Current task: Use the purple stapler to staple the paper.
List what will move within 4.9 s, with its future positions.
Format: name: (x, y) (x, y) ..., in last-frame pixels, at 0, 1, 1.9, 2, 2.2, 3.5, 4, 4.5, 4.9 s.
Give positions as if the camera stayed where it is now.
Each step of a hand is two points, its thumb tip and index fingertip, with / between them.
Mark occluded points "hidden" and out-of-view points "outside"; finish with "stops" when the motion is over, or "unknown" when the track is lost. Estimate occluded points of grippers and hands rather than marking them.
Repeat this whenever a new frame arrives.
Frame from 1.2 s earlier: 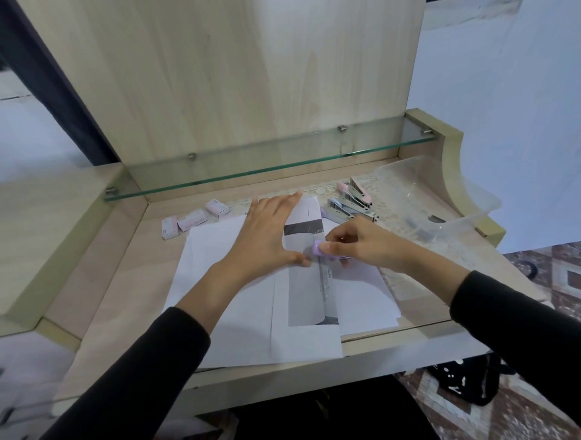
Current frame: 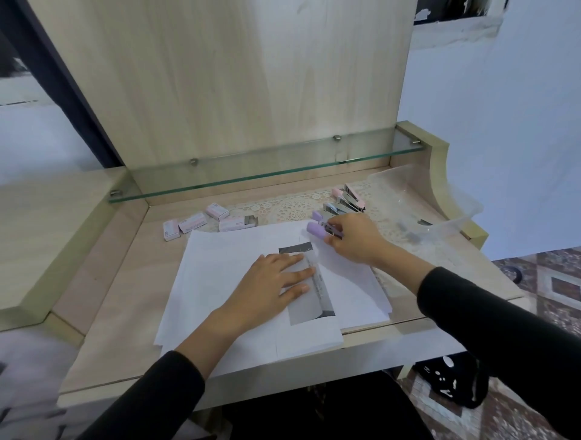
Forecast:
small staple box with sliding tray: (238, 222) (238, 222) (240, 221) (239, 220) (234, 222) (225, 216) (224, 217) (239, 216) (237, 217)
small pink-white staple box: (217, 211) (217, 211) (217, 211) (217, 211) (217, 211) (217, 211) (217, 211) (218, 212) (212, 222)
left hand: (311, 285)/(316, 266) (309, 281)/(317, 259) (234, 225)/(233, 210) (236, 226)/(235, 210) (233, 225)/(232, 210) (228, 222)/(229, 205) (232, 222)/(230, 206) (221, 213)/(216, 196) (209, 225)/(218, 212)
right hand: (315, 227)/(343, 238) (310, 220)/(324, 221) (272, 219)/(272, 229) (262, 219)/(263, 228) (252, 219)/(249, 215) (242, 216)/(241, 211) (242, 217)/(237, 214) (254, 214)/(249, 210) (254, 211)/(249, 209)

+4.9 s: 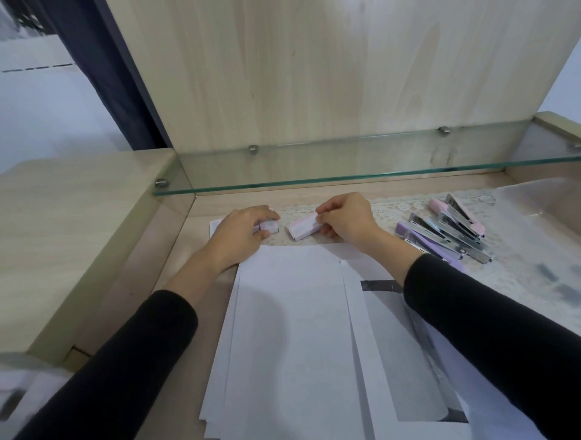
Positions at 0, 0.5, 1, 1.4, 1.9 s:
purple stapler: (428, 245) (428, 245) (443, 254) (414, 234) (417, 242)
left hand: (265, 230)/(277, 214) (355, 229)/(345, 215) (469, 276)/(433, 238) (422, 254)/(428, 223) (358, 328)/(324, 273)
right hand: (323, 219)/(317, 216) (418, 200)/(402, 199) (474, 255)/(456, 235) (462, 246)/(460, 240) (406, 342)/(394, 293)

